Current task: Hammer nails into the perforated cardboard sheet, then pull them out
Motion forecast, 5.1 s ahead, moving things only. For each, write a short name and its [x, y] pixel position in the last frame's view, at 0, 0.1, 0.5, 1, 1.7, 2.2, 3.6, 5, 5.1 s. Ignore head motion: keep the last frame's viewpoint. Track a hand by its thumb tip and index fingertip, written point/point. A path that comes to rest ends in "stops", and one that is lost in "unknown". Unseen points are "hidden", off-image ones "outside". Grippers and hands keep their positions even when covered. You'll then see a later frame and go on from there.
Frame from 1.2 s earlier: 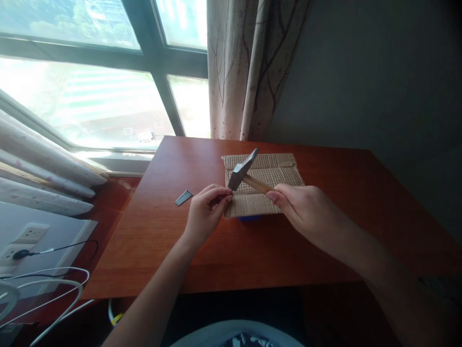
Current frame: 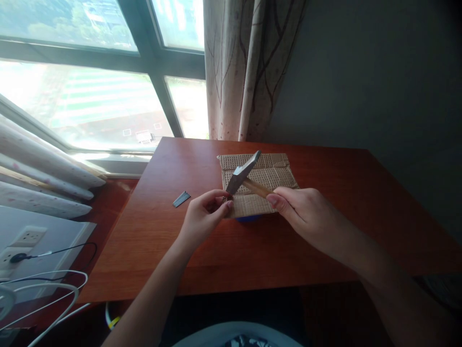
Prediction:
hammer with wooden handle: [253, 185] [253, 185] [252, 186] [250, 185] [250, 184] [253, 184] [255, 183] [259, 178] [260, 176]
left hand: [234, 205]/[231, 199] [234, 204]/[231, 200] [235, 201]/[232, 202] [234, 200]/[231, 202] [234, 200]/[230, 201] [237, 199]/[233, 200] [241, 198]/[237, 200] stops
right hand: [268, 197]/[282, 216] [268, 197]/[281, 216] [267, 197]/[281, 216] [266, 194]/[283, 214] [266, 197]/[282, 214] [268, 196]/[284, 214] [269, 195]/[284, 213] [272, 192]/[290, 209] [272, 192]/[289, 209]

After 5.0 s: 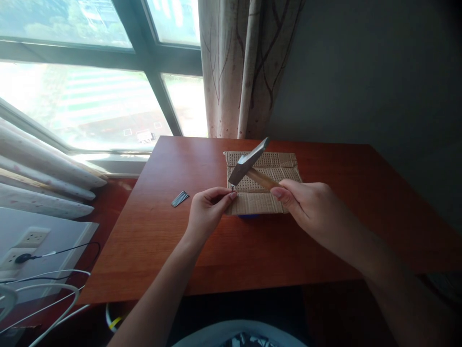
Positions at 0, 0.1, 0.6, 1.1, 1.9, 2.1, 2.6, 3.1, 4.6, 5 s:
hammer with wooden handle: [258, 176] [258, 175] [269, 176] [274, 186] [257, 181] [256, 181] [266, 172] [260, 178] [250, 184] [253, 184]
left hand: [239, 195]/[235, 196] [239, 195]/[235, 196] [241, 198]/[239, 195] [236, 200]/[236, 190] [234, 197]/[232, 190] [232, 194]/[227, 202] [235, 199]/[226, 214] stops
right hand: [271, 190]/[290, 208] [271, 191]/[289, 208] [281, 190]/[296, 208] [286, 198]/[294, 216] [272, 194]/[287, 212] [272, 194]/[287, 212] [278, 189]/[292, 210] [273, 193]/[290, 212] [265, 188]/[283, 203] [270, 194]/[282, 209]

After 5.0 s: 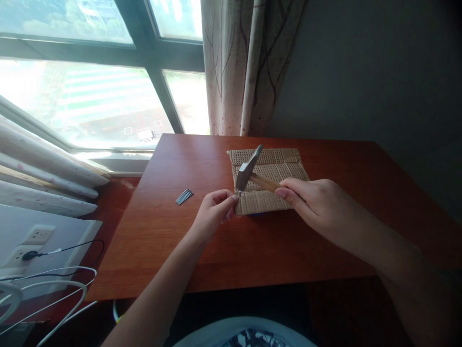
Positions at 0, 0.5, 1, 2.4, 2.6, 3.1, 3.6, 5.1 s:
hammer with wooden handle: [260, 181] [284, 175] [331, 179] [377, 170] [407, 175] [401, 179] [399, 178] [394, 178]
small metal nail: hidden hidden hidden hidden hidden hidden [190, 194] [228, 187]
left hand: [241, 197]/[231, 211] [239, 194]/[231, 211] [243, 209]/[243, 182] [201, 192]/[200, 183] [188, 194]/[187, 187] [190, 198]/[188, 198] [189, 199]/[189, 199] [231, 190]/[225, 186]
right hand: [278, 191]/[289, 206] [296, 188]/[301, 206] [318, 187]/[320, 191] [351, 178]/[356, 186] [368, 173]/[358, 180] [357, 176]/[347, 178] [354, 176]/[344, 184] [351, 177]/[341, 186]

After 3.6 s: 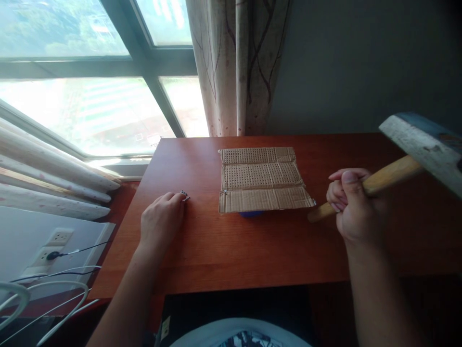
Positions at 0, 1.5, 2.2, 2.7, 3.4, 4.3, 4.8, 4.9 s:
hammer with wooden handle: [393, 173] [388, 173] [388, 173] [388, 173] [386, 173] [377, 171] [278, 177] [268, 176]
small metal nail: [185, 197] [214, 189] [224, 185] [224, 184] [228, 186] stops
left hand: [183, 201]/[184, 201] [217, 193]/[212, 188] [226, 189]/[224, 185] [225, 189]/[224, 186] [228, 191]/[228, 186] stops
right hand: [344, 173]/[335, 182] [341, 174]/[332, 184] [340, 174]/[332, 183] [340, 173]/[332, 183] [339, 174]/[331, 184] [333, 171]/[323, 181] [271, 190]/[274, 197] [263, 189]/[267, 196]

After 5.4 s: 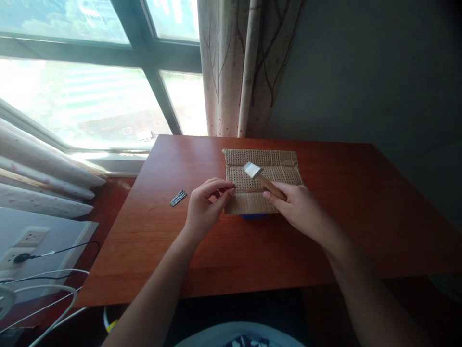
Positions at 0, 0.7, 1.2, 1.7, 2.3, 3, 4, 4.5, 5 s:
right hand: [266, 195]/[270, 203] [266, 194]/[266, 200] [266, 195]/[262, 195] [266, 196]/[268, 203] [269, 201]/[283, 216] [273, 198]/[284, 212] [275, 199]/[286, 214] [275, 195]/[283, 210] [272, 199]/[280, 213]

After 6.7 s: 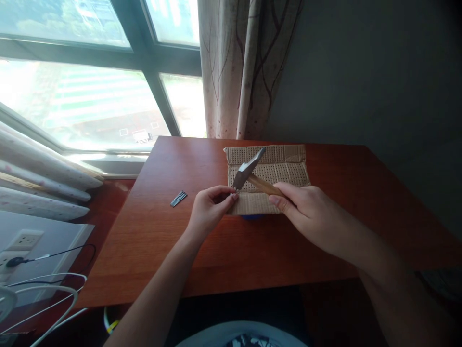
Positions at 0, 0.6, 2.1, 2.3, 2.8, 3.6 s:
hammer with wooden handle: [258, 182] [255, 182] [258, 190] [256, 191] [273, 186] [270, 192]
right hand: [270, 198]/[281, 212] [266, 197]/[275, 209] [269, 204]/[272, 215] [267, 204]/[270, 215] [281, 200]/[281, 213] [278, 204]/[270, 206]

